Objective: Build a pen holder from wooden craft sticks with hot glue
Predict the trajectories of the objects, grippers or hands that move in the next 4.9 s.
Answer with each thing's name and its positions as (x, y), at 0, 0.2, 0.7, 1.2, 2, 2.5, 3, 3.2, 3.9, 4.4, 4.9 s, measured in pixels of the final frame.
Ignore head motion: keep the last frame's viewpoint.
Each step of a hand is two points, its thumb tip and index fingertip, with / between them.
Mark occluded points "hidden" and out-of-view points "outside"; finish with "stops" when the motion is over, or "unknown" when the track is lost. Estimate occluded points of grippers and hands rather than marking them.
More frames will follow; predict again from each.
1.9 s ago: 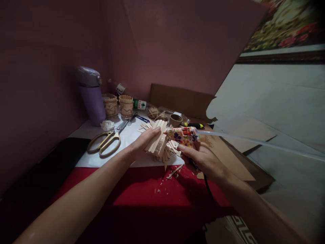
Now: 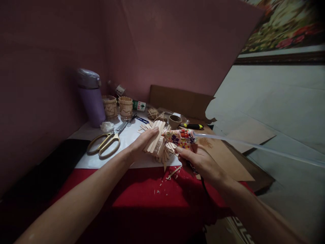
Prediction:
craft stick pen holder: (157, 139) (157, 139) (157, 138) (151, 134) (146, 129) (146, 129) (152, 133) (154, 134) stops
floral hot glue gun: (183, 139) (183, 140) (184, 140) (202, 139) (204, 150) stops
wooden craft stick: hidden hidden hidden hidden hidden (164, 148) (172, 131) (168, 131) (162, 134) stops
left hand: (161, 128)/(167, 135) (160, 128)/(167, 134) (158, 128)/(166, 134) (151, 124)/(158, 127) (148, 120)/(152, 123) (148, 120)/(154, 122) (153, 124)/(161, 129) (154, 125)/(163, 130) (155, 126)/(162, 128) (158, 127)/(163, 130) (164, 135)/(162, 129)
right hand: (175, 146)/(185, 164) (175, 147)/(186, 166) (177, 149)/(184, 165) (197, 145)/(203, 154) (179, 143)/(175, 146) (170, 145)/(172, 149) (170, 125)/(174, 111) (167, 122)/(172, 116) (165, 120)/(168, 118) (162, 120)/(165, 119) (161, 121)/(162, 121)

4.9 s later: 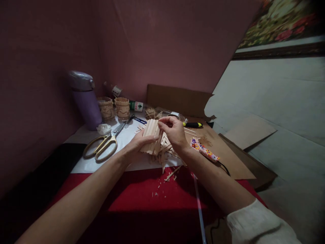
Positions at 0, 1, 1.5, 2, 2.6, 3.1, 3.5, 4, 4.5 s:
craft stick pen holder: (152, 136) (148, 130) (149, 131) (147, 130) (143, 129) (135, 123) (136, 126) (143, 130) (145, 134)
wooden craft stick: (158, 138) (154, 131) (154, 132) (153, 130) (150, 127) hidden hidden hidden hidden
left hand: (160, 136)/(159, 129) (152, 127)/(152, 125) unknown
right hand: (158, 122)/(159, 122) (149, 145)/(150, 132) (150, 146)/(150, 134) (150, 144)/(149, 133) (153, 144)/(148, 140) (150, 139)/(148, 131) (160, 135)/(157, 130) (152, 139)/(147, 130) (159, 132)/(153, 125)

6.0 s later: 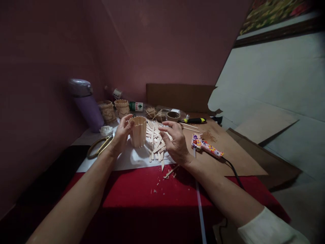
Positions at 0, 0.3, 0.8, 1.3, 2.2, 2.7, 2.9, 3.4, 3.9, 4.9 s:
craft stick pen holder: (138, 131) (138, 132) (138, 133) (138, 134) (136, 133) (137, 133) (136, 132) (134, 130) (143, 134) (145, 135)
left hand: (134, 120)/(134, 116) (126, 116)/(130, 115) (144, 134)/(135, 117) (142, 137)/(141, 120) (137, 133)/(132, 114) (144, 134)/(134, 115) (142, 133)/(134, 116) (140, 127)/(133, 120) (146, 126)/(147, 123) (148, 125)/(151, 123)
right hand: (161, 132)/(158, 130) (162, 132)/(158, 130) (162, 132)/(158, 132) (160, 134)/(157, 135) (160, 135)/(157, 136) (159, 135)/(157, 136) (159, 135)/(157, 136) (159, 135)/(156, 137) (149, 148)/(148, 133) (148, 151)/(146, 134)

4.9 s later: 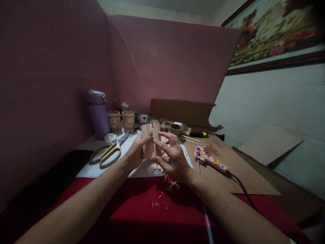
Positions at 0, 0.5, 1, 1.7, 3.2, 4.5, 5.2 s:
craft stick pen holder: (151, 140) (151, 142) (152, 139) (151, 139) (150, 139) (144, 140) (143, 139)
left hand: (154, 131)/(157, 130) (150, 129)/(154, 128) (154, 130)/(153, 126) (151, 129)/(154, 130) (153, 130)/(151, 129) (147, 131)/(139, 123) (151, 145)/(145, 130)
right hand: (153, 157)/(151, 140) (152, 159)/(151, 140) (155, 155)/(154, 139) (153, 157)/(153, 138) (157, 152)/(152, 146) (165, 143)/(162, 138) (172, 136)/(165, 142)

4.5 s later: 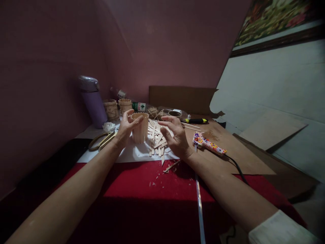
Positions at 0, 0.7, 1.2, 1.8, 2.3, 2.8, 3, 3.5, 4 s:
craft stick pen holder: (140, 127) (139, 127) (134, 125) (136, 126) (135, 124) (127, 122) (124, 121) (127, 123) (129, 124)
wooden craft stick: hidden hidden hidden (163, 144) (165, 122) (168, 133) (168, 135) (165, 143) (162, 144)
left hand: (143, 118)/(135, 110) (147, 132)/(141, 117) (142, 123)/(133, 114) (144, 126)/(137, 116) (144, 122)/(136, 115) (138, 118)/(125, 113) (135, 117)/(121, 113) (138, 122)/(124, 115) (139, 122)/(126, 116)
right hand: (161, 129)/(157, 124) (167, 121)/(162, 128) (166, 137)/(165, 138) (166, 143)/(164, 145) (167, 126)/(166, 121) (167, 130)/(165, 119) (167, 131)/(164, 121) (161, 136)/(159, 131) (160, 137)/(157, 135)

